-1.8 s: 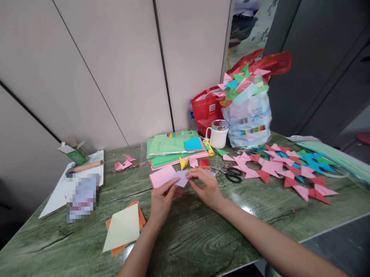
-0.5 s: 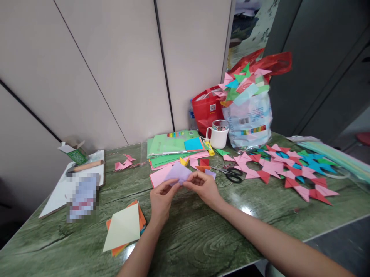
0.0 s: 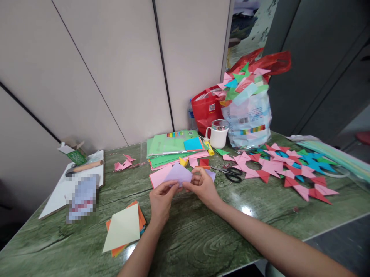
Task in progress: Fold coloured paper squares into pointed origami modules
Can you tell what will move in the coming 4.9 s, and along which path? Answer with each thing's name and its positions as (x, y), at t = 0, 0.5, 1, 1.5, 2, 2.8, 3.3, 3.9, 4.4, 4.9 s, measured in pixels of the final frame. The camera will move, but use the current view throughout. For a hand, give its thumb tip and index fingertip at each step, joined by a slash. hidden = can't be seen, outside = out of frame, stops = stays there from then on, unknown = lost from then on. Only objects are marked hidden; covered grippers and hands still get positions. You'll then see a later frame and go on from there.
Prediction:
lilac origami paper: (179, 175) (182, 175) (180, 175) (180, 176) (183, 183) (183, 178) (181, 180) (179, 181) (181, 180) (181, 178)
right hand: (184, 184)/(192, 174) (183, 184)/(187, 181) (182, 188)/(185, 177) (182, 189)/(186, 180) (186, 179)/(190, 176) (186, 179)/(186, 177) (186, 181)/(184, 177) (185, 192)/(178, 181) (182, 194)/(181, 189) (182, 188)/(185, 186)

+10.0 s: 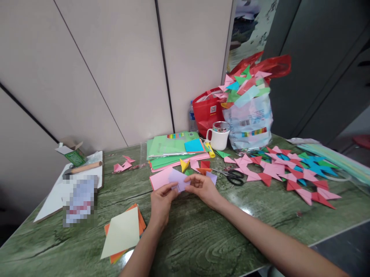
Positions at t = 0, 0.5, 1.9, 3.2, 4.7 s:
lilac origami paper: (178, 180) (184, 184) (181, 187) (183, 183) (185, 183)
left hand: (180, 190)/(178, 183) (182, 192)/(182, 186) (179, 188)/(177, 177) (182, 190)/(180, 176) (185, 191)/(182, 176)
right hand: (184, 189)/(186, 182) (185, 187)/(188, 178) (183, 196)/(181, 193) (184, 187)/(185, 190) (184, 191)/(184, 181)

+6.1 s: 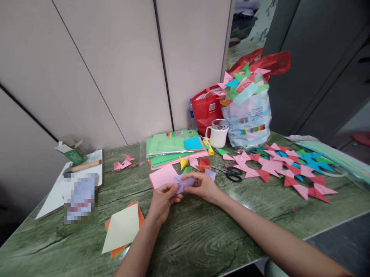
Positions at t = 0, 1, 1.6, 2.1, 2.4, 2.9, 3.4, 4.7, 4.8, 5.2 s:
left hand: (181, 186)/(179, 188) (183, 187)/(180, 189) (184, 187)/(181, 190) (183, 186)/(181, 193) (184, 186)/(182, 183) (185, 186)/(179, 182) (185, 188)/(183, 185) (179, 182)/(174, 173) stops
right hand: (183, 191)/(181, 180) (184, 190)/(182, 179) (185, 192)/(181, 182) (184, 194)/(181, 185) (185, 188)/(182, 180) (186, 186)/(183, 180) (185, 186)/(182, 179) (186, 182)/(183, 177) (185, 190)/(182, 177) (184, 188)/(184, 183)

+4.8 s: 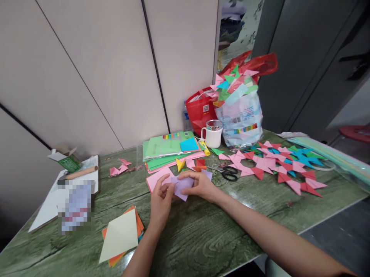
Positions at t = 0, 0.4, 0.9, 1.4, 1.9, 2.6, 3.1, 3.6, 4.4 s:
left hand: (176, 185)/(170, 175) (179, 187)/(171, 176) (176, 185)/(171, 176) (179, 188)/(177, 187) (174, 190)/(179, 184) (177, 187)/(169, 176) (175, 187)/(167, 180) (177, 188)/(174, 181) (178, 187)/(174, 179)
right hand: (182, 193)/(179, 180) (181, 191)/(180, 186) (181, 199)/(176, 174) (182, 186)/(177, 175) (185, 177)/(179, 180) (180, 192)/(177, 175) (180, 191)/(179, 183) (181, 190)/(179, 178) (181, 186)/(180, 181)

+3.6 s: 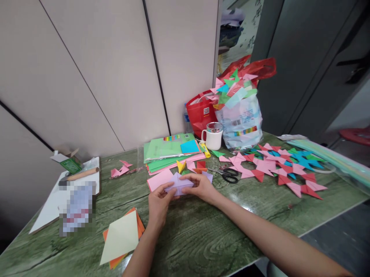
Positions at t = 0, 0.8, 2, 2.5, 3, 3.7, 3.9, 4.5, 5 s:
left hand: (178, 189)/(175, 183) (179, 188)/(176, 181) (176, 189)/(174, 182) (178, 188)/(178, 185) (179, 189)/(180, 189) (178, 188)/(178, 188) (177, 188)/(177, 188) (179, 189)/(180, 189) (181, 190)/(181, 189)
right hand: (182, 192)/(180, 180) (182, 187)/(181, 182) (183, 193)/(182, 182) (182, 188)/(184, 187) (181, 188)/(185, 188) (182, 190)/(185, 188) (182, 189)/(186, 188) (182, 188)/(184, 184) (182, 189)/(183, 185)

